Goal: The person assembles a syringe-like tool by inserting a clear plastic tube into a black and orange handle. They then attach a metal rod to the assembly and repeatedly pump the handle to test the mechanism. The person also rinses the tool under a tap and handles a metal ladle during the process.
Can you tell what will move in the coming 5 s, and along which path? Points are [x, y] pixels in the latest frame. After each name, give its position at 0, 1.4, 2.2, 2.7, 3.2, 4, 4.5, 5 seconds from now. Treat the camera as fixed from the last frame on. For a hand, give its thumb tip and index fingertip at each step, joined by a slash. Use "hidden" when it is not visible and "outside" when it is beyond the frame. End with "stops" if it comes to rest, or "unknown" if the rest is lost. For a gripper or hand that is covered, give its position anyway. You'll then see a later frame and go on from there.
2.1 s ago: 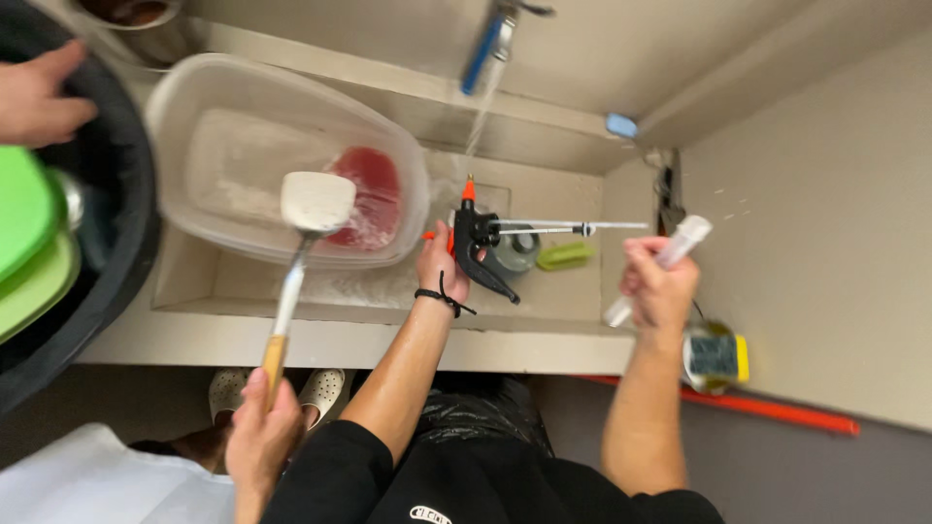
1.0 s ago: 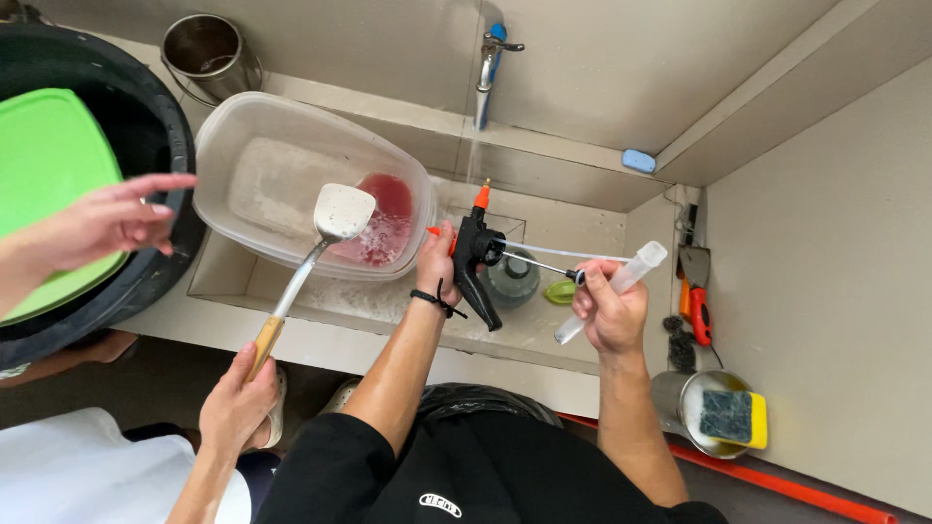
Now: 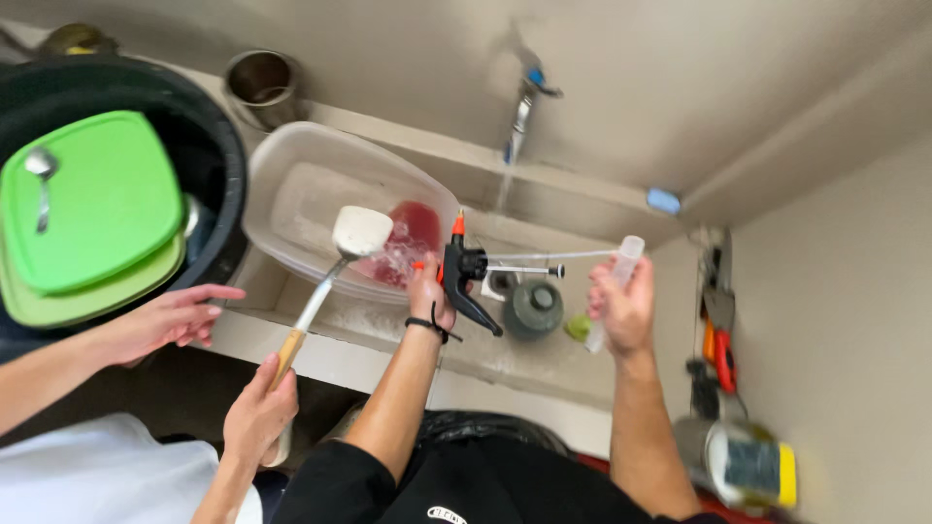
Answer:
black and orange sprayer head with pump rod: [457, 263] [427, 292] [435, 288] [428, 291] [425, 285] [440, 291] [455, 294] [464, 295]
clear plastic tube: [615, 294] [536, 164] [606, 203] [589, 184] [527, 181] [526, 176] [592, 216] [659, 245]
left hand: [428, 253]/[441, 259] [395, 287]/[407, 292] [404, 282]/[416, 286] [411, 328]/[444, 296] [424, 319]/[472, 294] [409, 281]/[421, 285] [427, 282]/[436, 286] [437, 283]/[448, 284]
right hand: [605, 270]/[614, 256] [530, 169]/[533, 157] [603, 208]/[597, 200] [585, 191]/[583, 167] [526, 181]/[528, 168] [525, 176]/[532, 158] [610, 224]/[587, 204] [640, 256]/[608, 241]

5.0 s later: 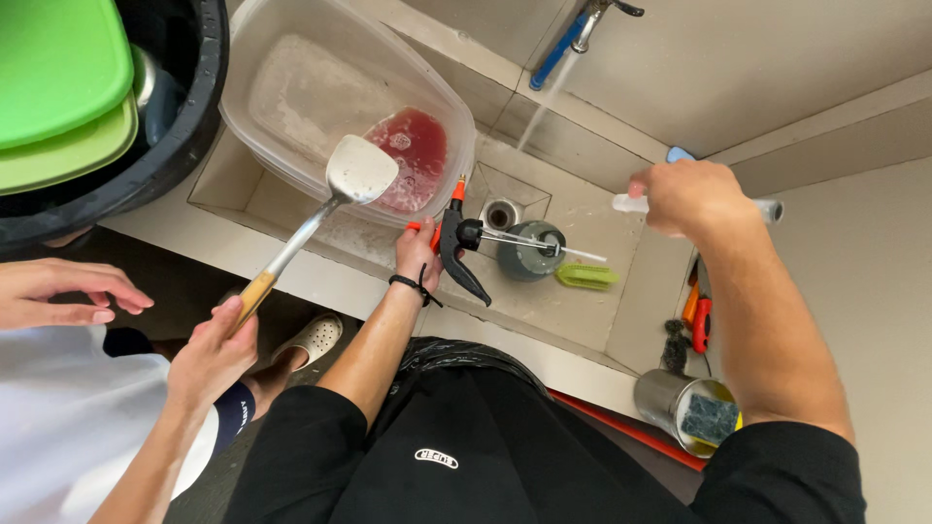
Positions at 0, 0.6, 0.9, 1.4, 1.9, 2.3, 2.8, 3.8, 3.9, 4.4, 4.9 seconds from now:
black and orange sprayer head with pump rod: [454, 233] [450, 230] [440, 231] [427, 229] [429, 230] [439, 247] [423, 252] [311, 200] [315, 201] [380, 212] [410, 210]
clear plastic tube: [693, 207] [580, 259] [568, 245] [607, 7] [627, 112] [694, 326] [607, 193] outside outside [512, 37] [540, 117]
metal tap lever: [626, 7] [626, 7] [626, 7] [615, 1] outside stops
left hand: [426, 216]/[438, 219] [419, 214]/[433, 215] [410, 217]/[421, 218] [395, 215]/[408, 216] [398, 215]/[409, 217] [411, 231]/[429, 238] [389, 238]/[406, 246] [121, 386]/[144, 365] [139, 334]/[176, 336] [350, 201]/[369, 207] [373, 194]/[387, 191]
right hand: [671, 217]/[635, 195] [557, 287]/[562, 253] [548, 261]/[547, 243] [601, 15]/[613, 7] [597, 100]/[613, 74] [671, 293]/[674, 296] [589, 145]/[600, 116] outside outside [480, 63]/[441, 45] [539, 218]/[527, 191]

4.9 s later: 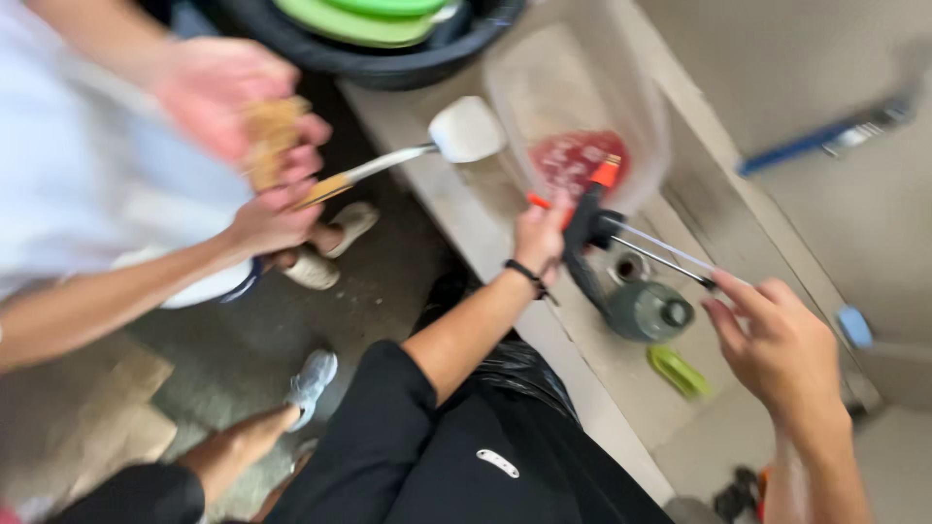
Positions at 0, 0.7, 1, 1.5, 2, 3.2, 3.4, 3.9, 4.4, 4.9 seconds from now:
black and orange sprayer head with pump rod: [587, 226] [592, 223] [600, 234] [601, 233] [596, 239] [590, 241] [592, 231] [612, 233] [576, 217] [648, 152]
clear plastic tube: [790, 221] [755, 322] [698, 366] [724, 376] [709, 368] [725, 338] [723, 332] [731, 336] [739, 341] [748, 347]
left hand: [559, 194]/[568, 199] [555, 197]/[577, 206] [560, 196]/[584, 207] [571, 198]/[590, 217] [565, 207]/[580, 226] [550, 226]/[559, 232] [557, 221]/[566, 225] [766, 389]/[771, 426] [553, 179]/[567, 193] [610, 118]/[630, 126]
right hand: [709, 305]/[716, 276] [729, 283]/[749, 275] [724, 304]/[735, 281] [717, 307]/[736, 289] [710, 318]/[728, 299] [694, 316]/[710, 296] [691, 312]/[707, 294] [694, 304]/[711, 288] [681, 272]/[692, 257] [774, 272]/[807, 251]

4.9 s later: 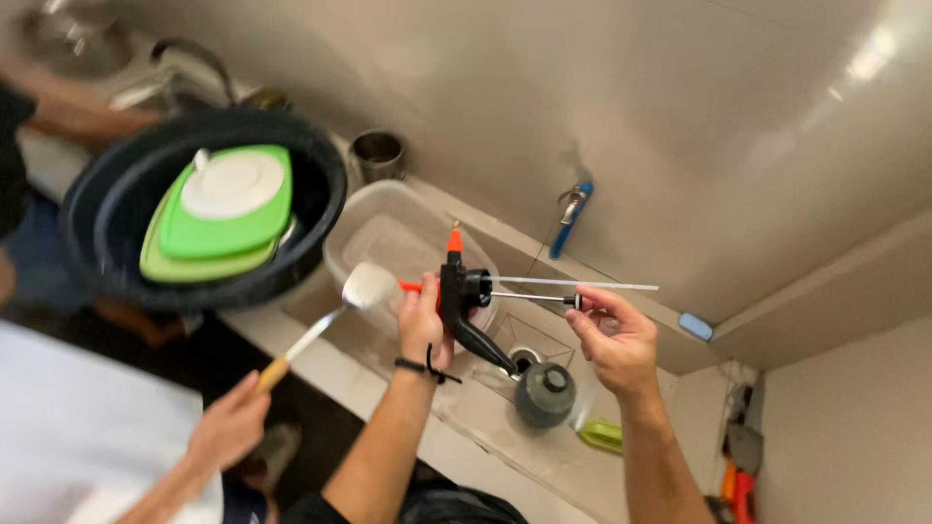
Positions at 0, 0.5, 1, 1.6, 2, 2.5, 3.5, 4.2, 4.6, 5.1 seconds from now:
black and orange sprayer head with pump rod: [457, 288] [465, 290] [491, 303] [493, 310] [491, 322] [498, 346] [488, 343] [529, 345] [535, 346] [554, 362]
clear plastic tube: [594, 378] [598, 374] [589, 411] [588, 426] [606, 448] [625, 471] [643, 430] [698, 449] [705, 446] [688, 448]
left hand: [427, 279]/[445, 276] [436, 277]/[454, 271] [465, 291]/[478, 292] [469, 295]/[481, 302] [463, 305]/[479, 301] [470, 333]/[494, 333] [458, 324]/[480, 317] [482, 310]/[508, 323] [493, 311]/[516, 324] [519, 319]/[540, 340]
right hand: [573, 320]/[580, 297] [579, 322]/[593, 299] [593, 336]/[594, 333] [600, 352]/[603, 337] [611, 368]/[615, 350] [627, 390]/[626, 382] [627, 432]/[627, 391] [663, 445]/[662, 408] [662, 443]/[665, 407] [644, 444]/[649, 413]

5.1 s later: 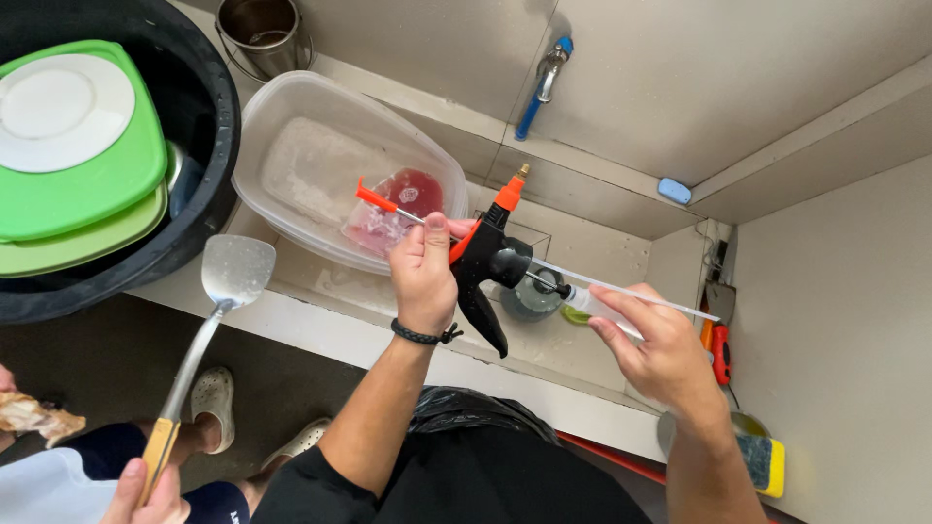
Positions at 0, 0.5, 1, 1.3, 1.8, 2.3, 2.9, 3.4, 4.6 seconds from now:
black and orange sprayer head with pump rod: [485, 258] [488, 259] [499, 260] [501, 264] [497, 273] [499, 296] [533, 298] [552, 305] [472, 327]
clear plastic tube: [633, 317] [642, 328] [617, 332] [609, 332] [637, 336] [672, 341] [714, 490] [675, 405] [626, 337]
left hand: [434, 217]/[465, 235] [438, 217]/[468, 237] [455, 217]/[479, 237] [460, 221]/[486, 239] [470, 245]/[495, 254] [482, 269]/[503, 290] [520, 265]/[533, 278] [544, 272]/[554, 276] [548, 303]/[554, 290]
right hand: [590, 322]/[592, 290] [587, 319]/[589, 291] [580, 330]/[577, 291] [566, 329]/[568, 289] [562, 305]/[568, 294] [556, 323]/[568, 316] [602, 358]/[614, 343] [608, 332]/[622, 320] [611, 300]/[618, 267]

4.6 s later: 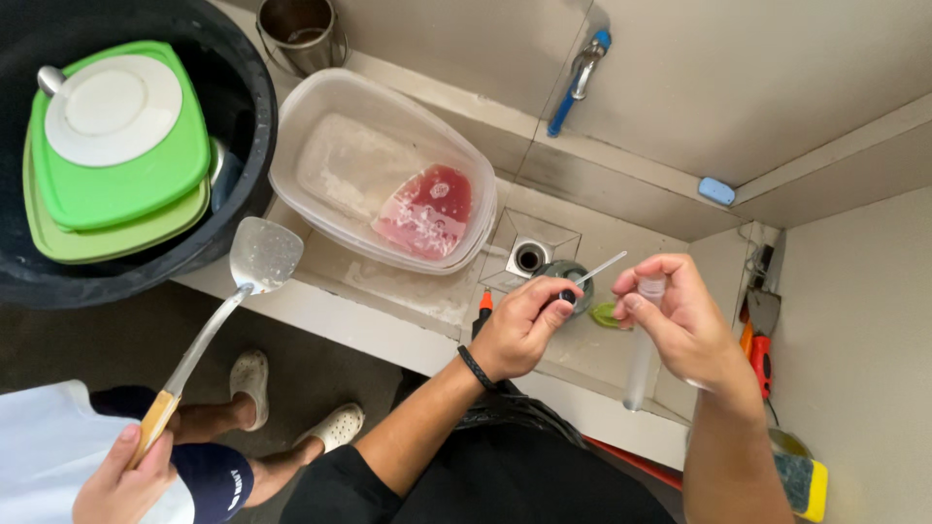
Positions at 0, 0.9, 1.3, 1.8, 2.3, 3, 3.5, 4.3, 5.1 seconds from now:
black and orange sprayer head with pump rod: [485, 323] [312, 308] [329, 299] [354, 285] [436, 300] [453, 300] [434, 266] [399, 224] [398, 265]
clear plastic tube: [644, 341] outside outside [393, 44] [580, 228] [626, 206] [635, 235] [700, 238] [685, 200]
left hand: [564, 302]/[571, 289] [340, 266]/[348, 254] [87, 351]/[101, 337] [351, 155]/[366, 152] [511, 189]/[523, 178] [546, 200]/[560, 191] [549, 205]/[558, 174] [577, 241]/[582, 198] [544, 253]/[579, 196]
right hand: [630, 302]/[639, 268] [250, 6]/outside outside/[266, 6] [369, 148]/[313, 128] [534, 222]/[508, 168] [607, 210]/[595, 156] [600, 217]/[604, 179] [605, 247]/[604, 206] [579, 266]/[559, 237]

